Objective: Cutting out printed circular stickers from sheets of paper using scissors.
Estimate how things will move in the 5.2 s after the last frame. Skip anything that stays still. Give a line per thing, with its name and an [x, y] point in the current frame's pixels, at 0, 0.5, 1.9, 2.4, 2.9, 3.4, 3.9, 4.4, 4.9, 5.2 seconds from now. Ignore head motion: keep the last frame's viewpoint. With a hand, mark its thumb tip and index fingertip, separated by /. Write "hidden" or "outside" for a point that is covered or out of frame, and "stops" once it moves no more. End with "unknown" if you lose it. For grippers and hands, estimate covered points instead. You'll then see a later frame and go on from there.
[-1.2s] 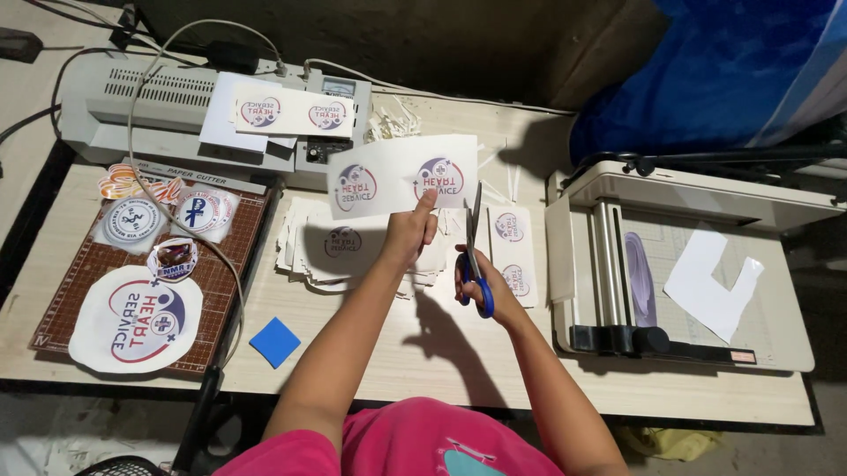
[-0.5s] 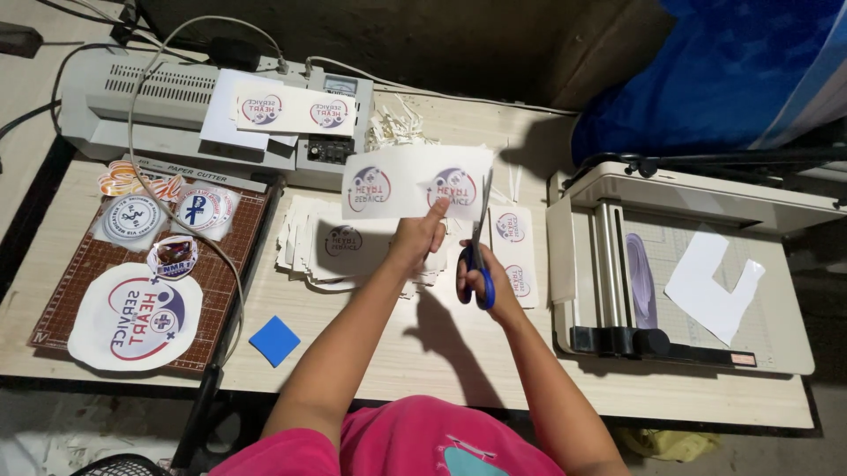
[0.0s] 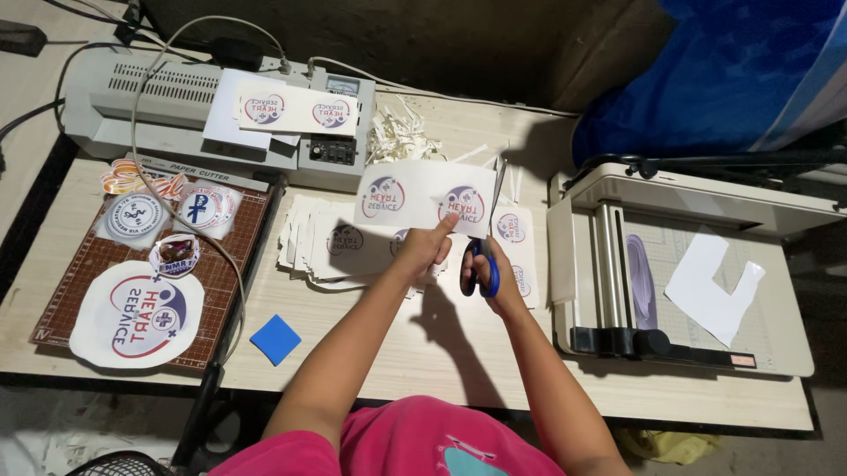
blue-handled scissors: [483, 238] [507, 222] [463, 271] [463, 273] [472, 264] [492, 236] [495, 229] [506, 224] [486, 250] [493, 242]
white paper strip with two Heart Service logos: [426, 197] [448, 216] [433, 174] [436, 178] [448, 173] [467, 177] [472, 187] [481, 200] [470, 184] [475, 191]
left hand: [456, 215]/[455, 225] [456, 249]/[460, 250] [420, 194]/[411, 210] [423, 199]/[417, 214] [437, 205]/[436, 215] [449, 207]/[451, 214] [454, 217]/[456, 217] [459, 228]/[464, 216] [449, 213]/[452, 201] [452, 217]/[457, 209]
right hand: [477, 253]/[465, 240] [520, 228]/[473, 234] [465, 299]/[447, 277] [455, 296]/[449, 279] [455, 276]/[457, 262] [475, 258]/[472, 238] [475, 242]/[475, 232] [485, 236]/[485, 217] [466, 269]/[470, 243] [471, 262]/[474, 241]

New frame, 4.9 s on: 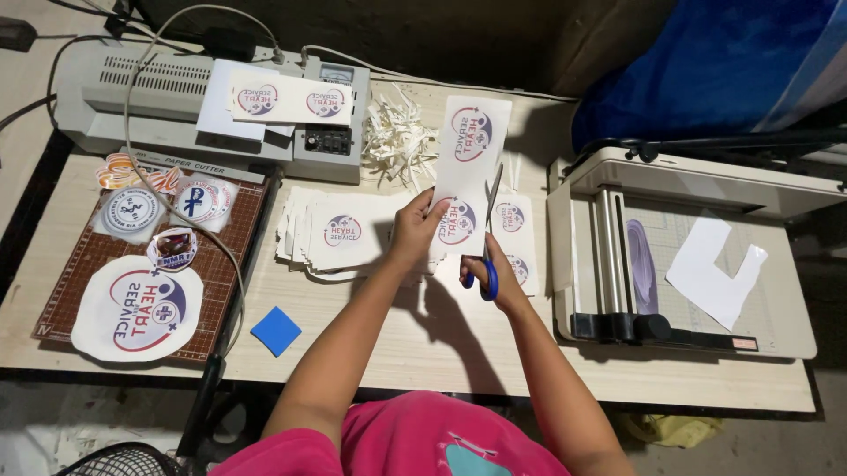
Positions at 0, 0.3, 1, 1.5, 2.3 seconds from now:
blue-handled scissors: [486, 241] [492, 232] [500, 223] [494, 218] [539, 186]
white paper strip with two Heart Service logos: [468, 175] [474, 181] [476, 194] [462, 208] [442, 232]
left hand: [447, 204]/[450, 192] [450, 208]/[456, 200] [452, 219]/[459, 212] [444, 233]/[452, 222] [405, 239]/[414, 227]
right hand: [465, 260]/[470, 234] [471, 253]/[473, 231] [478, 238]/[481, 215] [471, 236]/[475, 216] [503, 216]/[523, 187]

